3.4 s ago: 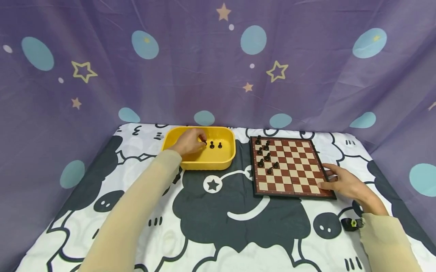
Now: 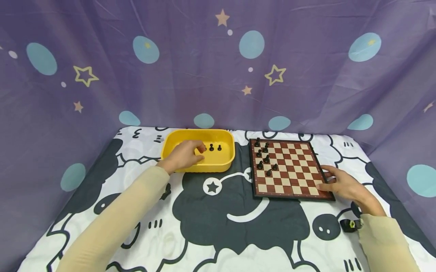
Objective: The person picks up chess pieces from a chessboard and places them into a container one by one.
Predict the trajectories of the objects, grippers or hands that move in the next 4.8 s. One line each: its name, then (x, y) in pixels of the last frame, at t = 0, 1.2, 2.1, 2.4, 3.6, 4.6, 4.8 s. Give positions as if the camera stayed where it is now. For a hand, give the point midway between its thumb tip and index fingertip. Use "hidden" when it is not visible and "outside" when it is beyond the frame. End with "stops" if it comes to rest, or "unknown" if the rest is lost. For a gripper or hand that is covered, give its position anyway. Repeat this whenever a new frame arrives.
left hand: (200, 155) (222, 158) (243, 166) (252, 169) (265, 172) stops

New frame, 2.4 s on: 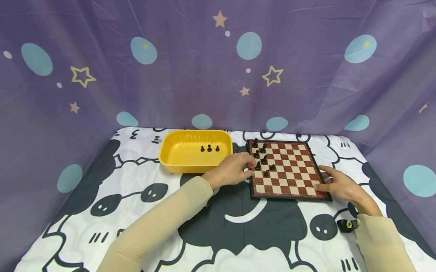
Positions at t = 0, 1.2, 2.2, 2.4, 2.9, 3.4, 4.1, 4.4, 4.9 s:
left hand: (250, 170) (263, 173) (264, 172) (264, 172) (264, 172) stops

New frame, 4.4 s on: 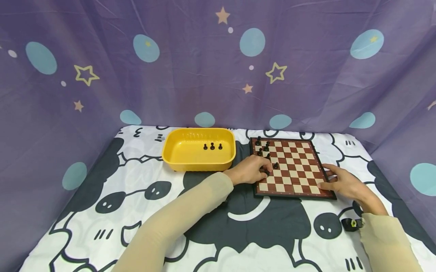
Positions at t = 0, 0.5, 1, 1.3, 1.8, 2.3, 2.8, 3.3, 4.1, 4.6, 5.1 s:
black chess knight: (268, 172) (267, 171) (253, 168) (241, 167) (224, 161) (211, 154) (201, 148) stops
left hand: (265, 175) (264, 173) (249, 169) (238, 168) (221, 163) (209, 155) (199, 148) (193, 147) stops

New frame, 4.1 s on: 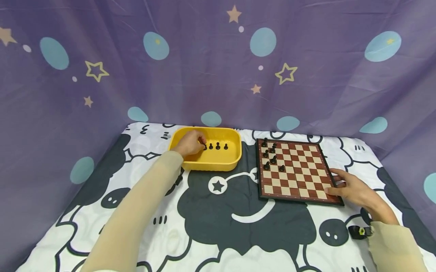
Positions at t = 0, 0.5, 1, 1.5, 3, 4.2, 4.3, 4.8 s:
left hand: (200, 146) (200, 145) (200, 145) (197, 144) (211, 154) (246, 160) (248, 160) (257, 162)

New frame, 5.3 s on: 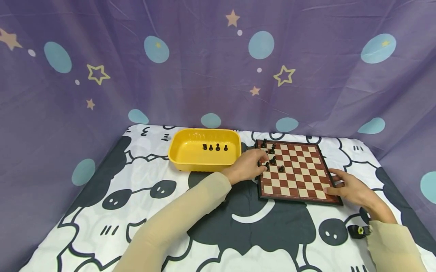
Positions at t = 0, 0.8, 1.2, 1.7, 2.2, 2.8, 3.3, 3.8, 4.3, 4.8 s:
tall black chess piece: (267, 166) (267, 165) (267, 166) (267, 165) (267, 166) (263, 165) (249, 163) (233, 160) (218, 154) (204, 149)
left hand: (263, 164) (264, 165) (263, 165) (263, 165) (263, 165) (261, 166) (245, 164) (229, 160) (215, 154) (200, 149)

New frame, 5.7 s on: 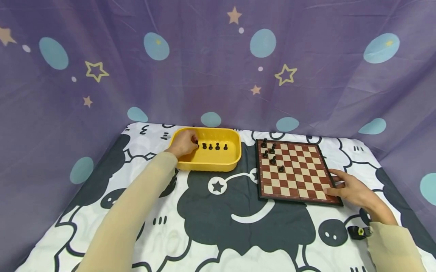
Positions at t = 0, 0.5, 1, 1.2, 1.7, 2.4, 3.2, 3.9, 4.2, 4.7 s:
left hand: (192, 144) (193, 144) (193, 144) (194, 144) (194, 143) (194, 144) (208, 149) (232, 155) (241, 157) (255, 161)

